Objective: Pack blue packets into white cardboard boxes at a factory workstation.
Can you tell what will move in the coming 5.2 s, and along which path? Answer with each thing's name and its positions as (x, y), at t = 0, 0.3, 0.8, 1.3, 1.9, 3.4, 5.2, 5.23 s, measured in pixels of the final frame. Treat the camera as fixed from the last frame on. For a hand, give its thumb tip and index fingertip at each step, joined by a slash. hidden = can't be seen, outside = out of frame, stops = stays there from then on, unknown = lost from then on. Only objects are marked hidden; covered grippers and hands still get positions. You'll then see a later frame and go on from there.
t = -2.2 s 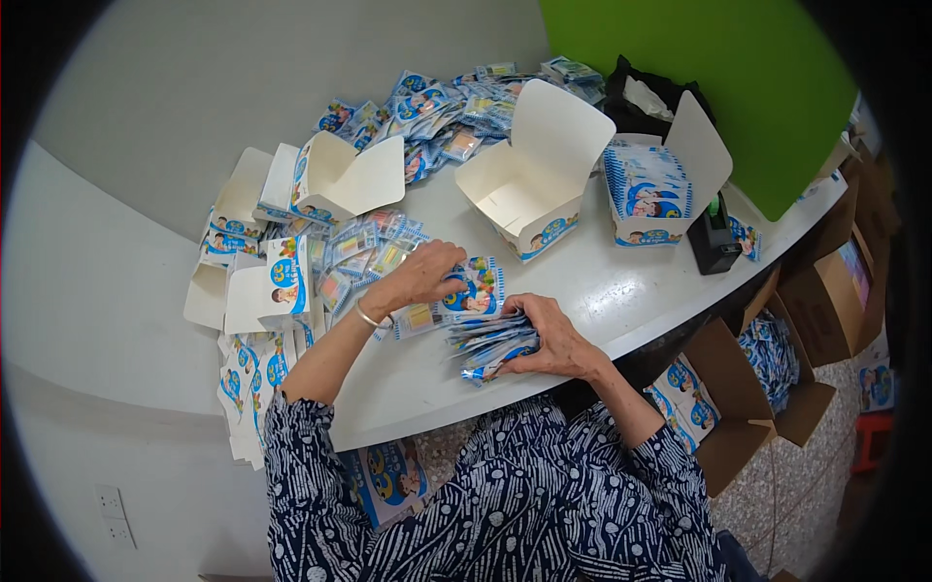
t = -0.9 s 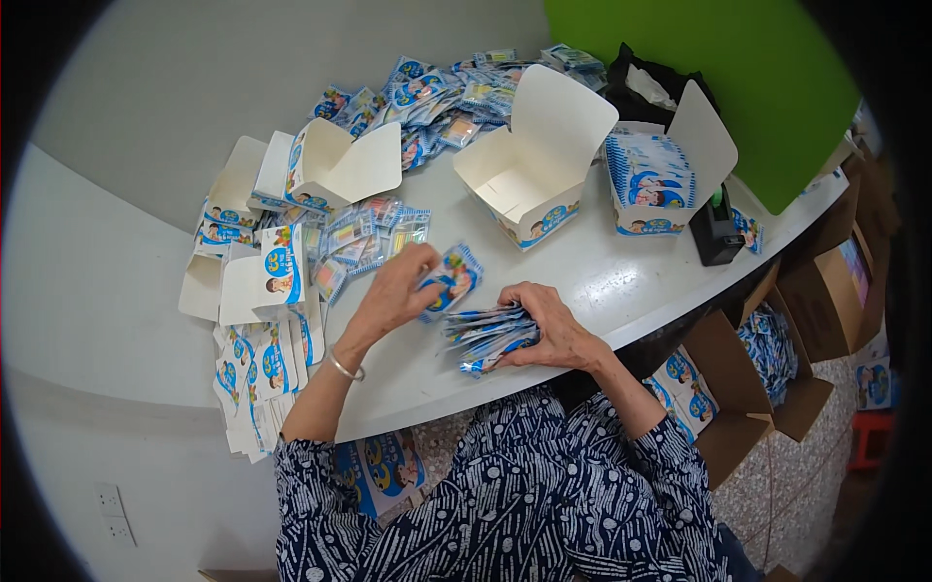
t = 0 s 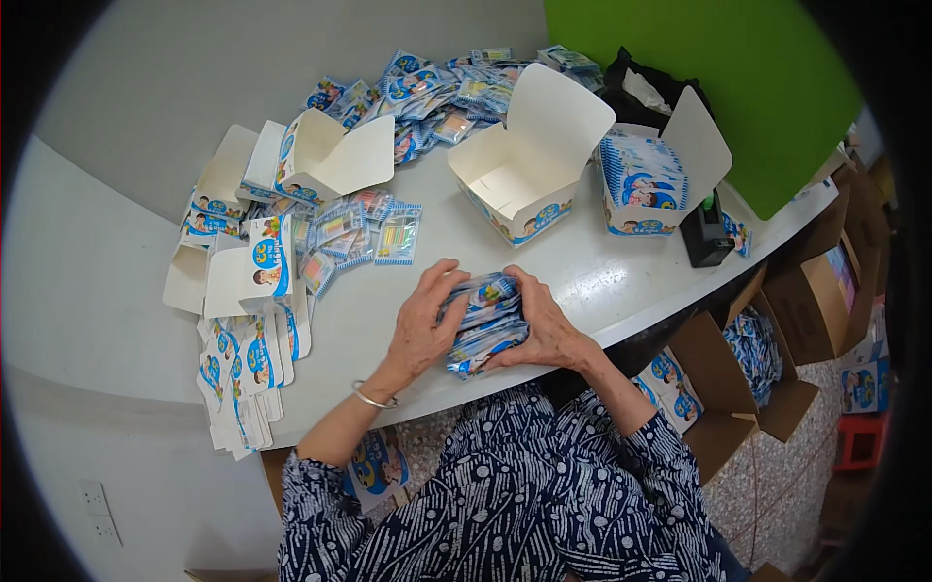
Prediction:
white cardboard box with printed lid: (520, 178) (520, 178) (520, 178) (514, 171) (540, 210) (532, 218) (515, 196) (515, 196)
stack of blue packets: (484, 323) (490, 317) (492, 314) (500, 305) (526, 213) (519, 235) (506, 211) (506, 211)
left hand: (466, 307)/(460, 273) (483, 368)/(472, 282) (477, 351)/(472, 280) (481, 344)/(474, 275) (526, 243)/(489, 185) (528, 262)/(528, 215) (416, 294)/(388, 251) (417, 301)/(392, 258)
right hand: (491, 369)/(508, 267) (491, 364)/(502, 266) (528, 250)/(557, 191) (541, 221)/(539, 206) (546, 278)/(549, 263) (556, 263)/(555, 255) (491, 303)/(495, 283) (489, 297)/(494, 278)

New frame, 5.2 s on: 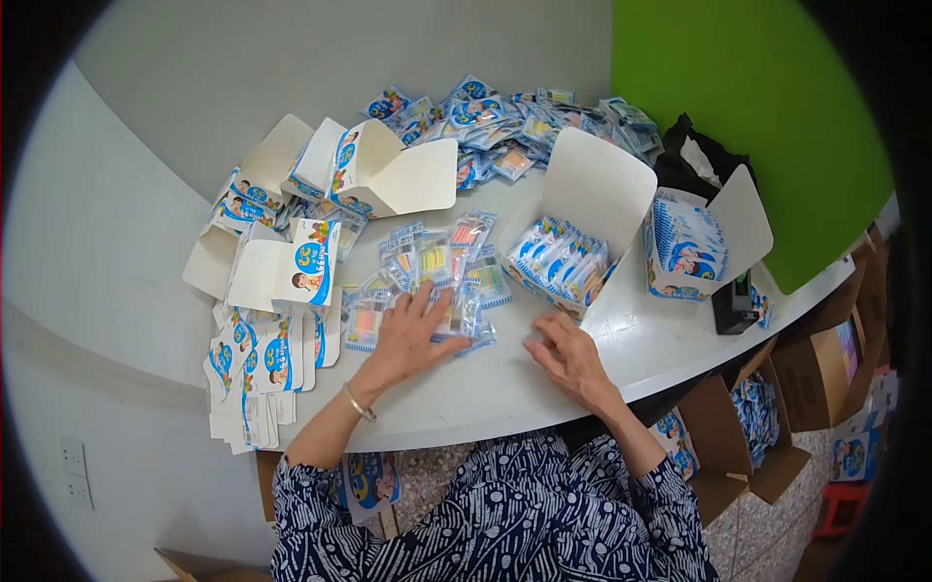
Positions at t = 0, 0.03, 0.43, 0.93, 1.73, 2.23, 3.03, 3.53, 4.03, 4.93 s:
stack of blue packets: hidden hidden hidden (410, 257) (465, 337) (486, 373) (491, 384) (491, 384) (502, 378) (490, 388)
left hand: (452, 326)/(430, 279) (453, 333)/(434, 287) (464, 281)/(427, 257) (403, 264)/(399, 258) (456, 354)/(461, 324) (473, 396)/(466, 363) (459, 352)/(433, 293) (463, 315)/(440, 297) (479, 376)/(482, 363) (392, 302)/(375, 278)
right hand: (529, 347)/(535, 328) (528, 342)/(535, 323) (503, 323)/(513, 302) (462, 355)/(460, 311) (496, 357)/(499, 310) (510, 386)/(503, 349) (510, 396)/(502, 371) (507, 396)/(499, 372) (510, 394)/(508, 329) (509, 398)/(504, 369)

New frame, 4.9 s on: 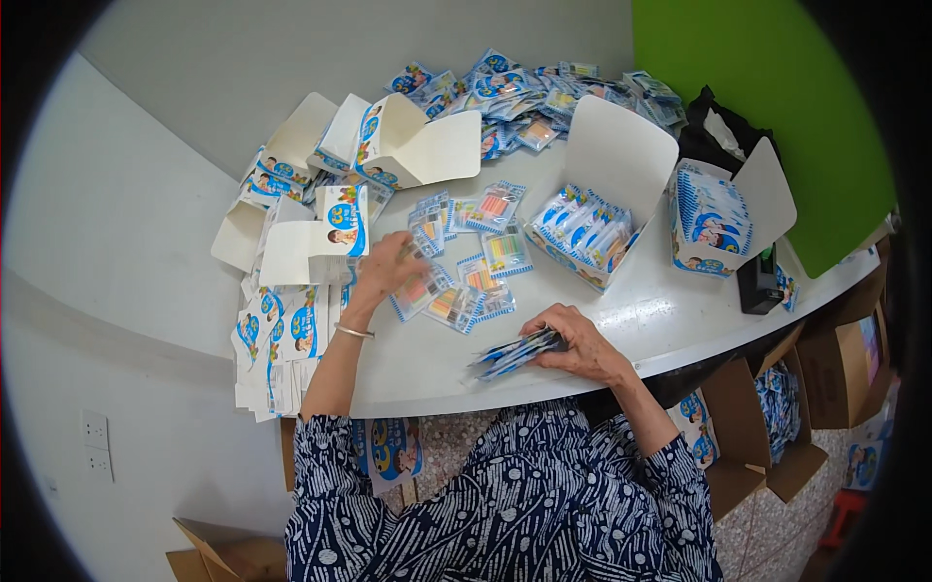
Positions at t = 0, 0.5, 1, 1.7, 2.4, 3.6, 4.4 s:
stack of blue packets: (515, 354) (518, 351) (516, 352) (511, 349) (502, 348) (511, 333) (522, 333)
left hand: (422, 267)/(407, 244) (413, 262)/(402, 253) (419, 274)/(421, 257) (458, 281)/(458, 268) (469, 258)/(460, 238) (512, 321)/(505, 287) (497, 316)/(498, 294)
right hand: (533, 364)/(530, 335) (533, 364)/(530, 333) (536, 364)/(529, 335) (529, 360)/(528, 331) (518, 361)/(519, 336) (523, 365)/(527, 291) (529, 364)/(529, 294)

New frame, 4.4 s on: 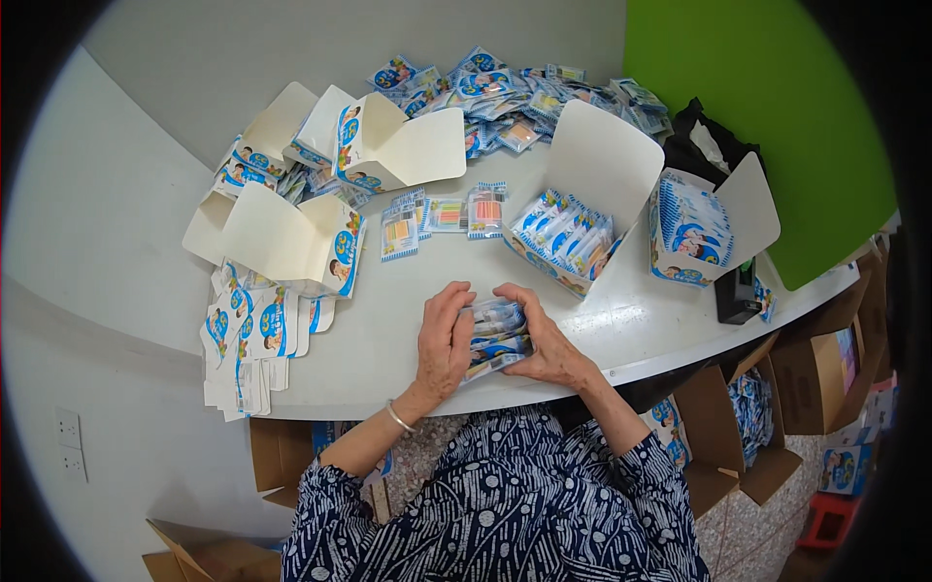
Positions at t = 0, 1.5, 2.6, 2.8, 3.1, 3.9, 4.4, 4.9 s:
empty white cardboard box: (296, 243) (296, 243) (296, 243) (296, 243) (248, 240) (267, 231) stops
left hand: (469, 318)/(470, 295) (399, 214)/(384, 199) (467, 283)/(459, 243) (422, 279)/(407, 261) (319, 235)/(303, 226) (354, 302)/(335, 280) (355, 310)/(341, 284) (379, 315)/(374, 278)

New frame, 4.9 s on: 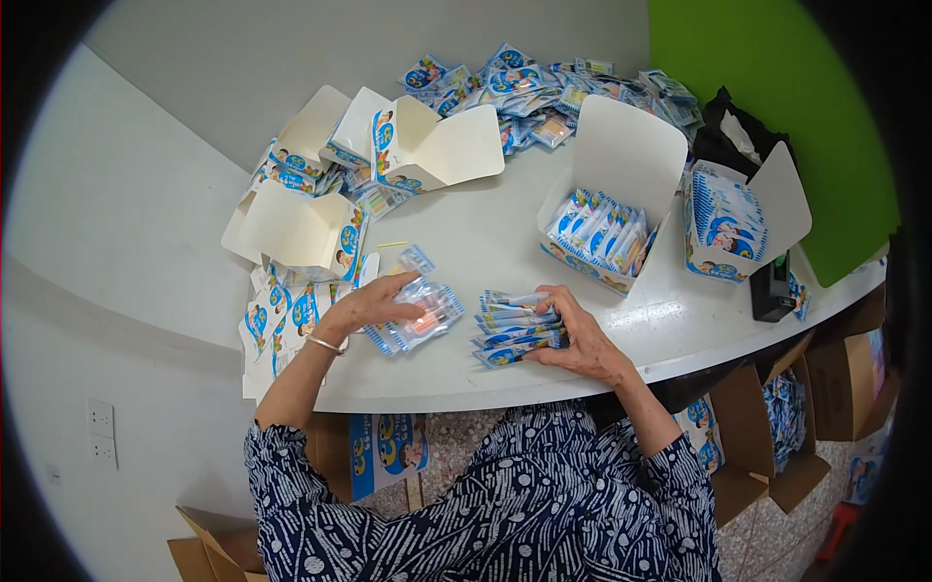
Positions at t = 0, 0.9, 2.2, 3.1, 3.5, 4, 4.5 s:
stack of blue packets: (518, 327) (518, 333) (517, 346) (529, 334) (547, 328) (558, 221) (611, 223)
left hand: (418, 312)/(413, 276) (455, 305)/(445, 271) (509, 292)/(515, 293) (518, 367)/(532, 284) (528, 365)/(537, 296) (569, 242)/(558, 198) (625, 246)/(575, 186)
right hand: (530, 360)/(540, 312) (531, 364)/(535, 307) (526, 382)/(539, 288) (526, 379)/(537, 291) (545, 376)/(567, 285) (654, 247)/(668, 242) (642, 240)/(646, 245)

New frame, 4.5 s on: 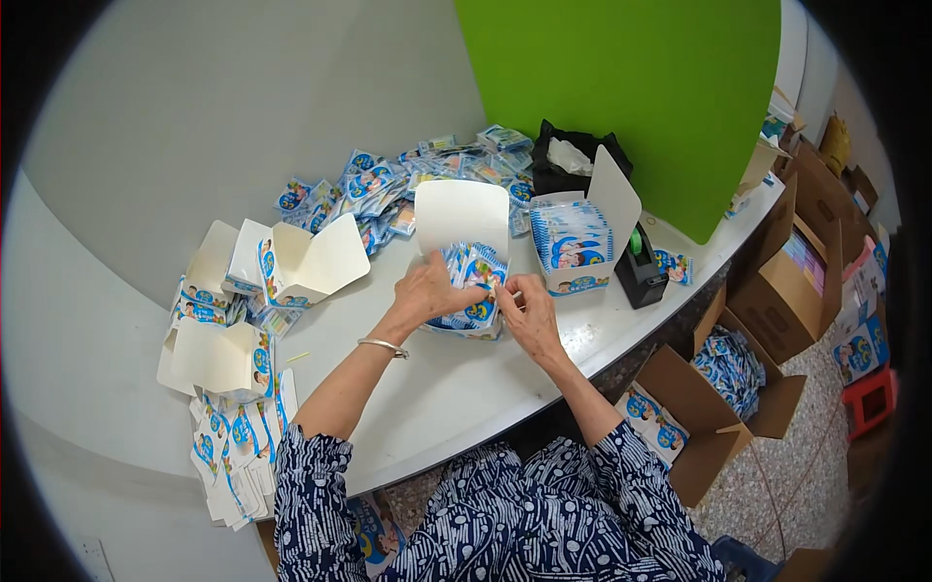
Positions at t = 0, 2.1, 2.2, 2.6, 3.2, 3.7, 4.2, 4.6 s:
white cardboard box with printed lid: (465, 274) (470, 280) (467, 280) (474, 296) (479, 312) (468, 317) (458, 330) (466, 330)
stack of blue packets: (469, 285) (451, 293) (448, 293) (456, 309) (465, 320) (459, 323) (442, 357) hidden
left hand: (484, 300)/(431, 264) (422, 293)/(414, 266) (382, 262)/(383, 251) (416, 279)/(436, 273) (432, 305)/(429, 292) (418, 316)/(429, 294) (466, 315)/(488, 294) (473, 333)/(488, 304)
right hand: (496, 290)/(504, 292) (444, 341)/(443, 292) (444, 341)/(443, 295) (459, 362)/(450, 312) (457, 380)/(445, 322) (456, 368)/(445, 327) (458, 369)/(448, 339) (450, 431)/(431, 416)

